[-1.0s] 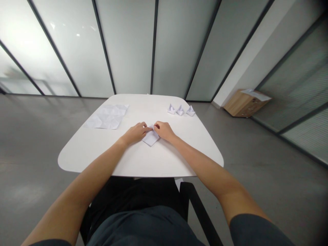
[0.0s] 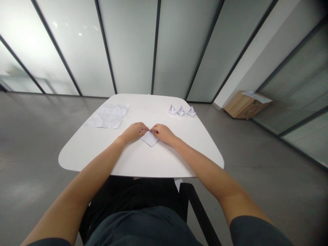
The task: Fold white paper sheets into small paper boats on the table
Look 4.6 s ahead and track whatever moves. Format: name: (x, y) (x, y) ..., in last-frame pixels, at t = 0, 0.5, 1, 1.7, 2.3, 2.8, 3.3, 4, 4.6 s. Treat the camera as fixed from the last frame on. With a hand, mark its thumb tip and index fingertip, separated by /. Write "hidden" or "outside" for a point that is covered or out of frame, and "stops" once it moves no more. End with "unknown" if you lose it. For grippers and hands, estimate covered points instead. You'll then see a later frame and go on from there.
folded white paper boat: (150, 138) (150, 134) stops
left hand: (145, 131)/(149, 130) (143, 131)/(146, 130) (142, 131)/(144, 129) (140, 129)/(144, 124) (139, 129)/(144, 122) (136, 130)/(141, 130) (135, 131)/(140, 132) (145, 134)/(149, 134) (145, 136)/(147, 133)

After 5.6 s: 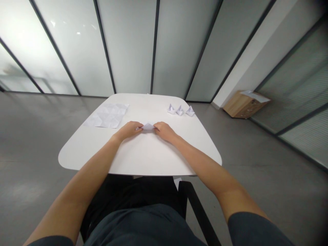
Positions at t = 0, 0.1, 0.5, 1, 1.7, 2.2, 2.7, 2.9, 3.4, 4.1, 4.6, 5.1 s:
left hand: (142, 129)/(144, 130) (143, 127)/(143, 128) (142, 122)/(142, 119) (140, 127)/(142, 125) (140, 130)/(142, 128) (136, 131)/(141, 130) (140, 131)/(142, 132) (144, 133)/(143, 132) (145, 134)/(145, 132) (147, 130)/(147, 125) (150, 131)/(150, 121) (151, 132)/(147, 116)
right hand: (155, 129)/(153, 130) (155, 127)/(154, 129) (155, 122)/(156, 123) (157, 128)/(154, 125) (158, 129)/(155, 129) (159, 130)/(154, 130) (156, 131)/(153, 133) (153, 133)/(152, 133) (150, 135)/(149, 129) (152, 127)/(151, 126) (151, 125)/(147, 121) (150, 127)/(150, 116)

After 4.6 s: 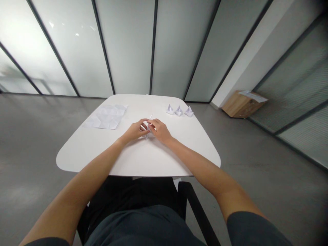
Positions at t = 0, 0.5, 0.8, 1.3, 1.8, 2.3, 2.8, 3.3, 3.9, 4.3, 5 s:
left hand: (149, 132)/(149, 122) (150, 133)/(146, 117) (148, 133)/(146, 118) (148, 132)/(150, 124) (143, 130)/(146, 125) (141, 130)/(143, 128) (140, 133)/(143, 132) (144, 134)/(143, 133) (144, 137)/(142, 135) (142, 135)/(141, 132) (142, 131)/(142, 128)
right hand: (149, 126)/(146, 122) (148, 128)/(149, 117) (151, 127)/(149, 119) (154, 127)/(152, 122) (154, 127)/(151, 126) (155, 129)/(150, 127) (155, 131)/(149, 132) (152, 131)/(149, 131) (148, 136)/(149, 133) (152, 135)/(152, 132) (153, 131)/(152, 130)

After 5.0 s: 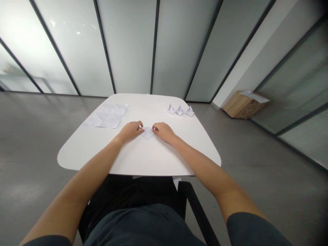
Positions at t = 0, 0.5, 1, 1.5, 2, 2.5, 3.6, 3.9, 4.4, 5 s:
folded white paper boat: (148, 133) (147, 133) (146, 133) (146, 131) (147, 125) (147, 130) stops

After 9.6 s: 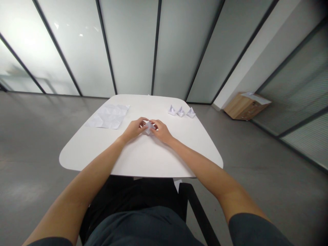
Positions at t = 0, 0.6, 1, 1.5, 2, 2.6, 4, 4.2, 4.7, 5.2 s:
folded white paper boat: (149, 127) (149, 128) (148, 126) (147, 125) (147, 126) (162, 116) (191, 120) stops
creased white paper sheet: (109, 116) (109, 116) (109, 116) (109, 116) (109, 116) (109, 116) (109, 116) (109, 116) (108, 117) (136, 125)
left hand: (147, 128)/(148, 122) (148, 125)/(148, 126) (143, 121)/(143, 121) (139, 121)/(138, 122) (138, 124)/(138, 125) (140, 123)/(140, 122) (141, 126)/(143, 126) (137, 123)/(139, 123) (126, 121)/(121, 121) (149, 133)/(149, 132)
right hand: (151, 129)/(148, 122) (151, 126)/(149, 125) (154, 125)/(154, 124) (157, 126)/(155, 125) (157, 127)/(156, 127) (170, 119)/(169, 118) (195, 119)/(195, 118) (185, 117)/(184, 117) (162, 129)/(159, 127) (157, 128)/(156, 124)

